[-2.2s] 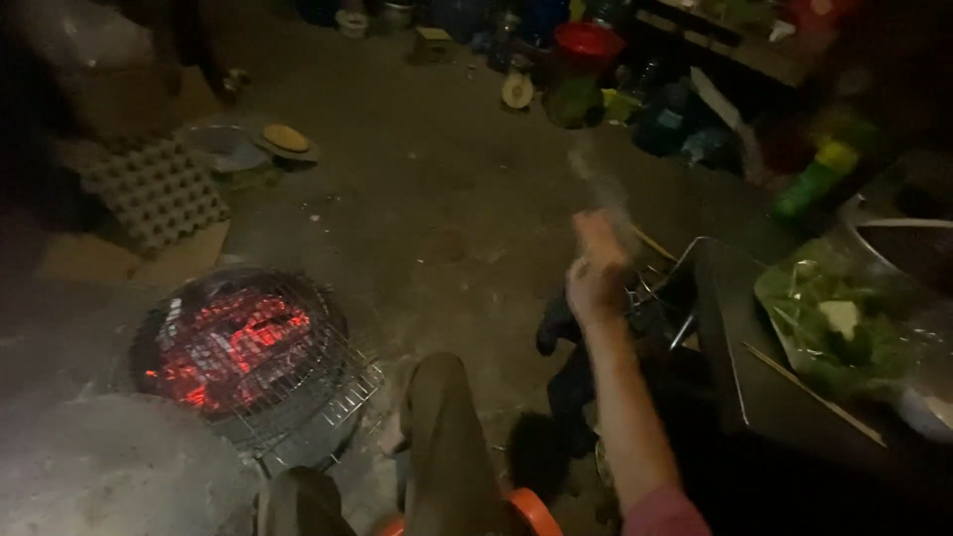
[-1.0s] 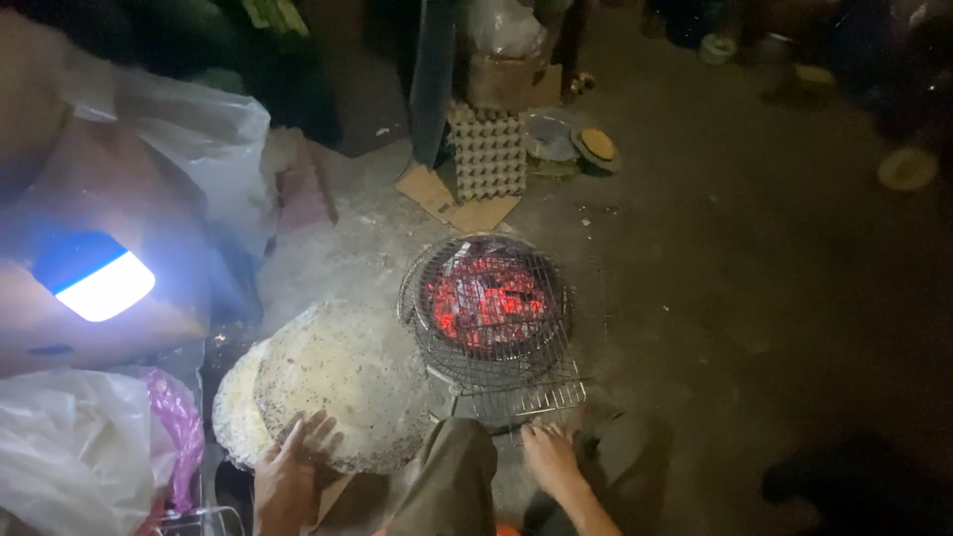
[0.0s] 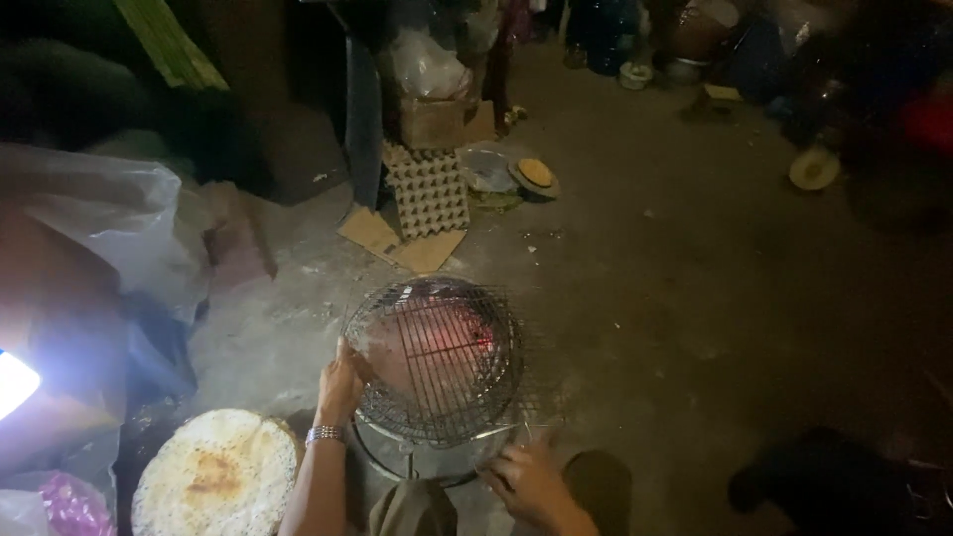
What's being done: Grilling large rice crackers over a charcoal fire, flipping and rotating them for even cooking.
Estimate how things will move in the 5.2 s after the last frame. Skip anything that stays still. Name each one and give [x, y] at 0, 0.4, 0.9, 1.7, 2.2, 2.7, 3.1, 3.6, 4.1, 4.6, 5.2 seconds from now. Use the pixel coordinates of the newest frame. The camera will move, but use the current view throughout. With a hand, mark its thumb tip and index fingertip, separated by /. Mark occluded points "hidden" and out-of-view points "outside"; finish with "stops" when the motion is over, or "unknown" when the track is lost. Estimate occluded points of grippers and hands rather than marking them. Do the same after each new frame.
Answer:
wire grill rack with handle: [465, 362] [457, 361] [456, 364] [455, 366] [446, 367] [450, 366] stops
left hand: [341, 342]/[362, 363] [351, 394]/[368, 395] [359, 464]/[359, 458] [330, 499]/[325, 495] [334, 498]/[329, 498] [335, 500]/[327, 492] [341, 496]/[344, 494] [372, 472]/[366, 447] [415, 455]/[405, 417] stops
right hand: [488, 476]/[481, 464] [495, 487]/[491, 469] [491, 492]/[492, 477] [488, 493]/[489, 481] [485, 493]/[488, 486] [480, 491]/[486, 484] [482, 490]/[488, 477] [485, 490]/[493, 485] stops

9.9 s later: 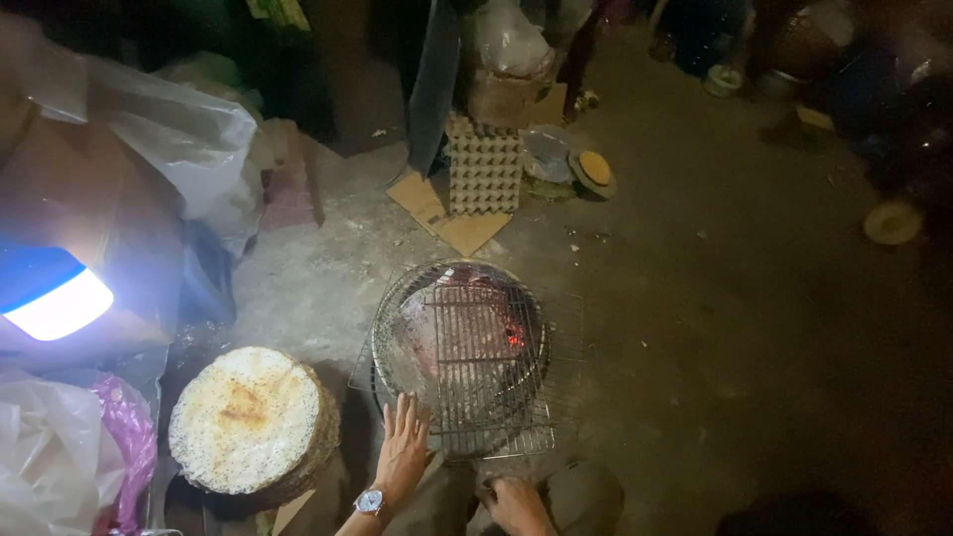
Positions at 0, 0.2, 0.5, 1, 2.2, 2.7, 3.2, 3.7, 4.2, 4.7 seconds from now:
wire grill rack with handle: [474, 363] [474, 363] [474, 364] [473, 364] [473, 364] [473, 364] [473, 363] [474, 351] [477, 334] [495, 304]
left hand: [429, 450]/[426, 407] [430, 451]/[425, 407] [428, 452]/[425, 411] [429, 452]/[423, 407] [433, 453]/[424, 408] [433, 453]/[426, 408] [431, 452]/[425, 405] [437, 434]/[431, 397] [456, 411]/[458, 387] [422, 373]/[438, 352]
right hand: [481, 493]/[490, 493] [480, 494]/[493, 496] [480, 493]/[493, 497] [479, 495]/[491, 496] [480, 494]/[493, 497] [482, 496]/[493, 494] [484, 493]/[494, 492] [491, 479]/[497, 462] [519, 437]/[521, 413] [555, 359]/[559, 335]

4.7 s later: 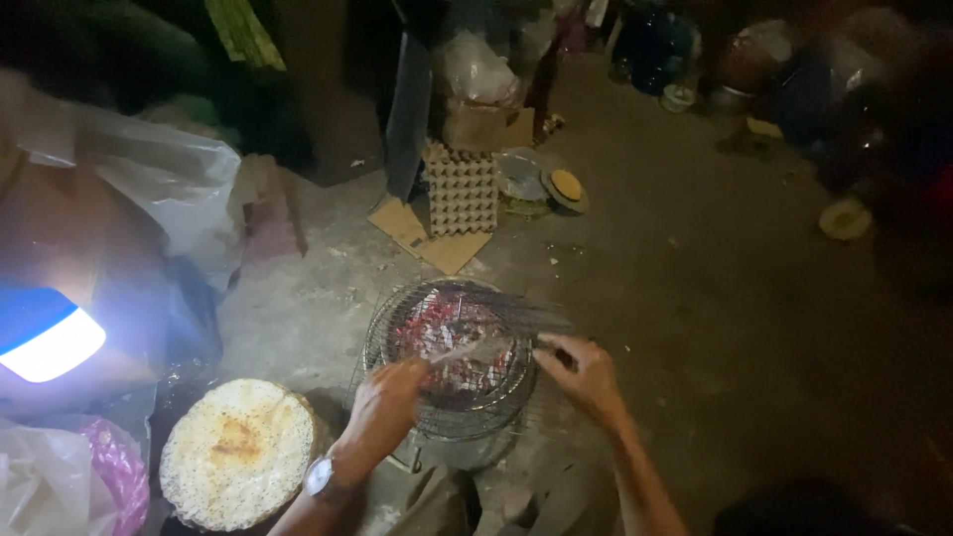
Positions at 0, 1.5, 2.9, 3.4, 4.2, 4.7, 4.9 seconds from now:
large round rice cracker: [462, 353] [457, 366] [458, 374] stops
wire grill rack with handle: [479, 313] [467, 370] stops
left hand: [414, 384]/[429, 363] [417, 443]/[417, 435] [410, 433]/[423, 394] stops
right hand: [539, 360]/[542, 337] [480, 501]/[504, 455] [475, 508]/[501, 463] [479, 503]/[500, 462] [474, 505]/[500, 464] [477, 500]/[500, 461] [486, 496]/[498, 459]

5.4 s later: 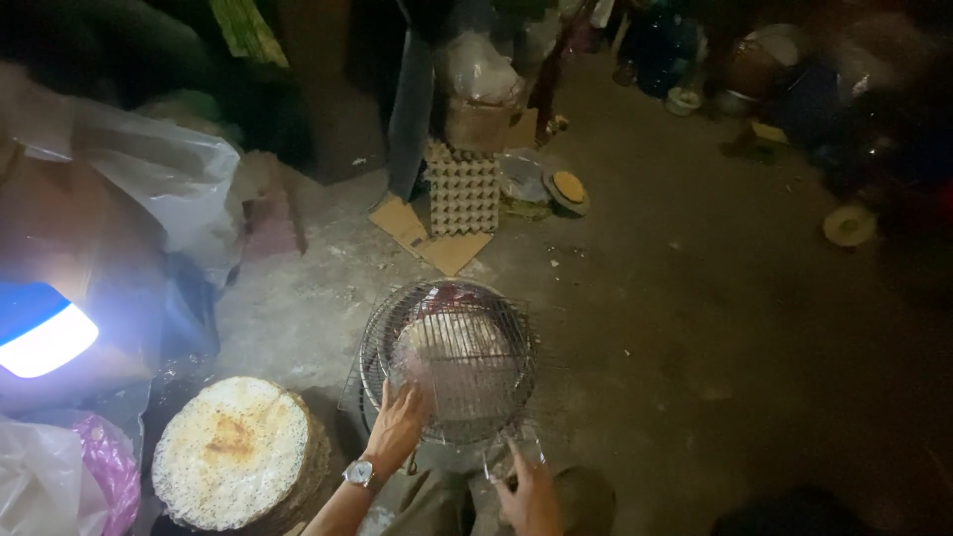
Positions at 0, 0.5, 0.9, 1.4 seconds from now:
large round rice cracker: [456, 371] [490, 358] [469, 364] [436, 365]
wire grill rack with handle: [463, 362] [492, 316] [484, 297] [457, 375]
left hand: [421, 417]/[429, 387] [461, 378]/[468, 366] [421, 374]/[420, 364] [371, 366]/[376, 371]
right hand: [497, 483]/[510, 441] [562, 356]/[584, 315] [567, 314]/[585, 279] [491, 507]/[493, 464]

